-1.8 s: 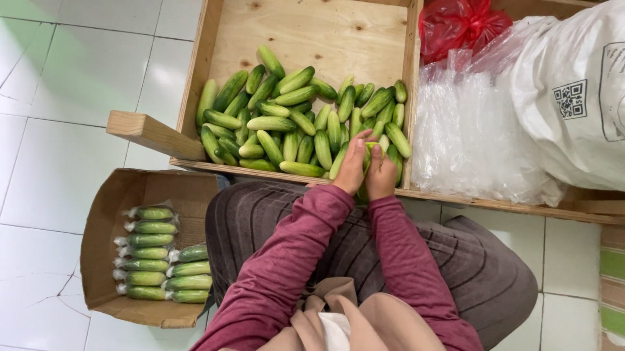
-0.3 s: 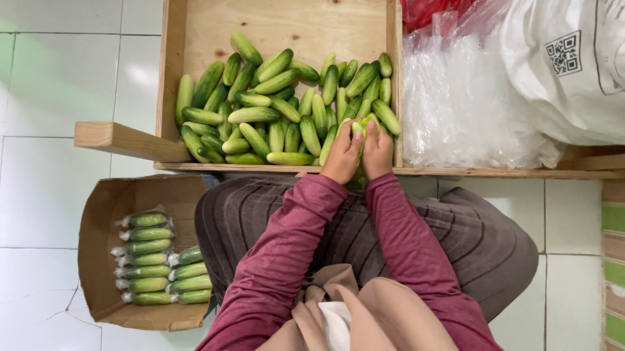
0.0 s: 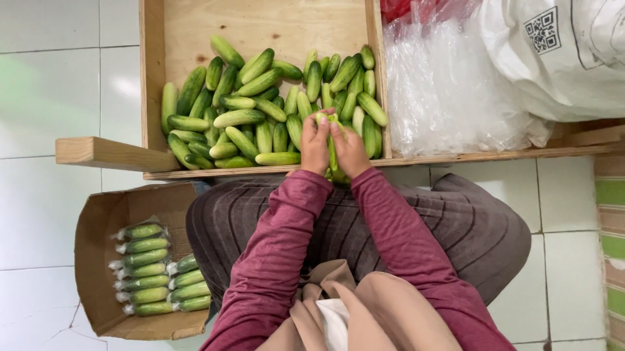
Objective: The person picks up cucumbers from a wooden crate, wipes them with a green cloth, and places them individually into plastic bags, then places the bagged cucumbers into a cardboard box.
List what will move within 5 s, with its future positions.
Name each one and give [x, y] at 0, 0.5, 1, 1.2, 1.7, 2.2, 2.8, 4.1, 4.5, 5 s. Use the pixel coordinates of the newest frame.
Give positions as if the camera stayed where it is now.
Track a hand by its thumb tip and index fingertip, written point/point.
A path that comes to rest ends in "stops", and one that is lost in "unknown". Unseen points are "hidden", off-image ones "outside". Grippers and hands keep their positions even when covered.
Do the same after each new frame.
green cucumber: [322, 125] [310, 131] [299, 138] [306, 132] [327, 129] [327, 130] [328, 132] [442, 184] [440, 179] [440, 175]
green cloth: [334, 148] [341, 148] [319, 159] [321, 155] [334, 161] [341, 133] [338, 137] [349, 146] stops
left hand: [324, 118]/[328, 112] [333, 121]/[350, 108] [284, 124]/[295, 119] [296, 120]/[298, 116] [320, 117]/[330, 113] [341, 129]/[336, 116] [330, 125]/[323, 119] [461, 106]/[458, 94] [450, 96]/[438, 87] [440, 93]/[434, 84]
right hand: [333, 120]/[324, 135] [343, 122]/[336, 130] [307, 144]/[314, 159] [311, 144]/[317, 154] [338, 124]/[332, 135] [345, 124]/[339, 115] [350, 124]/[350, 112] [437, 193]/[436, 178] [437, 186]/[435, 171] [435, 183]/[431, 178]

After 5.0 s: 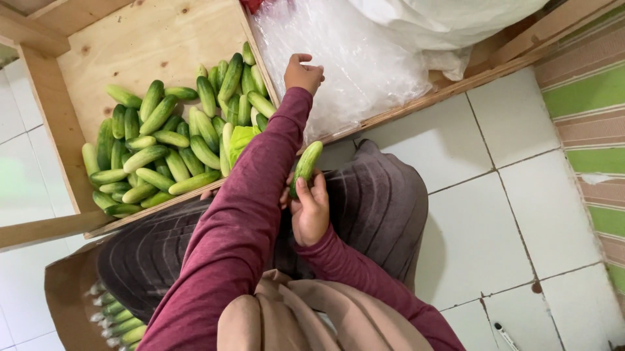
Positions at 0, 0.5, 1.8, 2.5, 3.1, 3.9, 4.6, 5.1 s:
green cucumber: [306, 167] [309, 165] [306, 169] [286, 182] [210, 163] [192, 186] [126, 232] [139, 210]
clear plastic bag: hidden hidden [310, 83] [131, 171] [175, 170] [142, 175] [165, 197] [136, 209]
left hand: [319, 67]/[311, 60] [328, 70]/[323, 59] [307, 81]/[300, 82] [157, 181]/[151, 179] [179, 195]/[172, 193] [140, 188]/[142, 184] [158, 202]/[148, 198] [184, 207]/[160, 186]
right hand: [298, 179]/[299, 172] [302, 177]/[304, 168] [301, 179]/[301, 175] [273, 190]/[285, 177] [186, 170]/[193, 168] [181, 194]/[185, 173] [136, 239]/[136, 237] [90, 242]/[83, 226]

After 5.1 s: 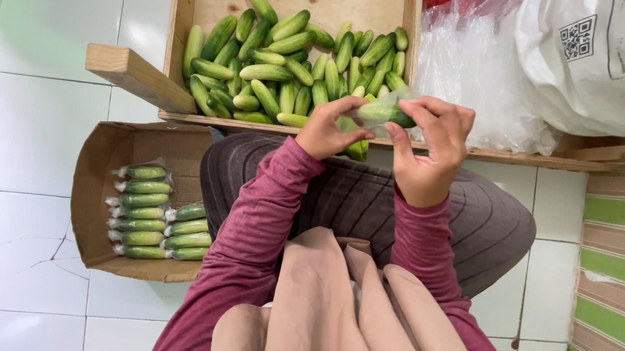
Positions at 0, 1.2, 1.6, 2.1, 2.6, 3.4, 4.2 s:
green cucumber: [386, 114] [362, 132] [339, 106] [332, 108] [318, 99] [322, 98] [357, 136]
clear plastic bag: [383, 112] [401, 127] [329, 55] [339, 62] [317, 60] [322, 58] [408, 112]
left hand: [374, 133]/[373, 104] [377, 143]/[377, 120] [361, 106]/[354, 95] [357, 100]/[349, 102] [344, 85]/[336, 89] [352, 89]/[349, 92] [376, 146]/[375, 143]
right hand: [386, 117]/[401, 101] [418, 112]/[412, 118] [360, 114]/[370, 90] [340, 130]/[353, 123] [360, 117]/[366, 112] [370, 111]/[373, 110] [483, 94]/[477, 84]

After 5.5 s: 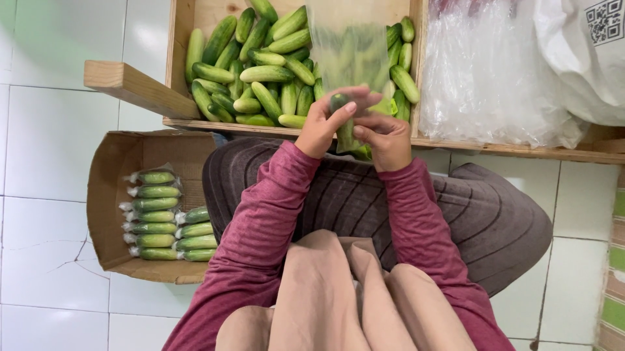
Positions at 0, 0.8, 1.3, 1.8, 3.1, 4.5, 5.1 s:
green cucumber: [343, 121] [333, 111] [324, 107] [307, 98] [328, 110] [337, 111] [325, 118]
clear plastic bag: [350, 63] [321, 59] [311, 60] [281, 55] [313, 58] [297, 63] [292, 62]
left hand: [359, 104]/[369, 84] [335, 81]/[342, 76] [323, 77]/[330, 71] [292, 67]/[306, 62] [329, 85]/[341, 82] [323, 83]/[336, 80] [308, 77]/[321, 81]
right hand: [349, 126]/[356, 116] [349, 124]/[362, 100] [357, 116]/[358, 109] [364, 112]/[366, 102] [327, 138]/[329, 110] [360, 122]/[352, 109] [342, 131]/[332, 115]

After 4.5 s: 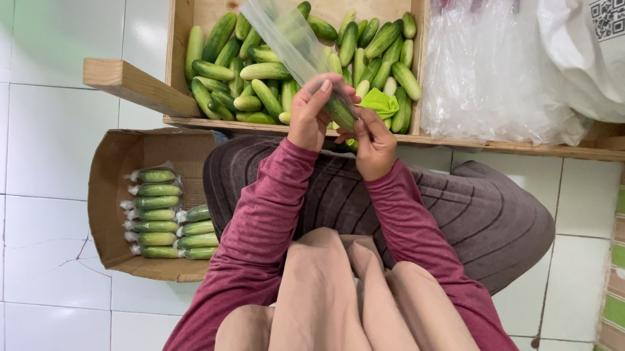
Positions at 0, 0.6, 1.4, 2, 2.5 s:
green cucumber: [338, 109] [326, 116] [331, 143] [340, 149] [328, 158]
clear plastic bag: [298, 60] [293, 60] [358, 84] [385, 102] [378, 114]
left hand: [324, 81]/[337, 77] [309, 75]/[321, 79] [289, 101]/[358, 74] [344, 103]/[394, 96] [335, 104]/[390, 115]
right hand: [361, 121]/[353, 107] [343, 130]/[333, 113] [332, 132]/[351, 92] [397, 77]/[408, 96] [344, 152]/[353, 135]

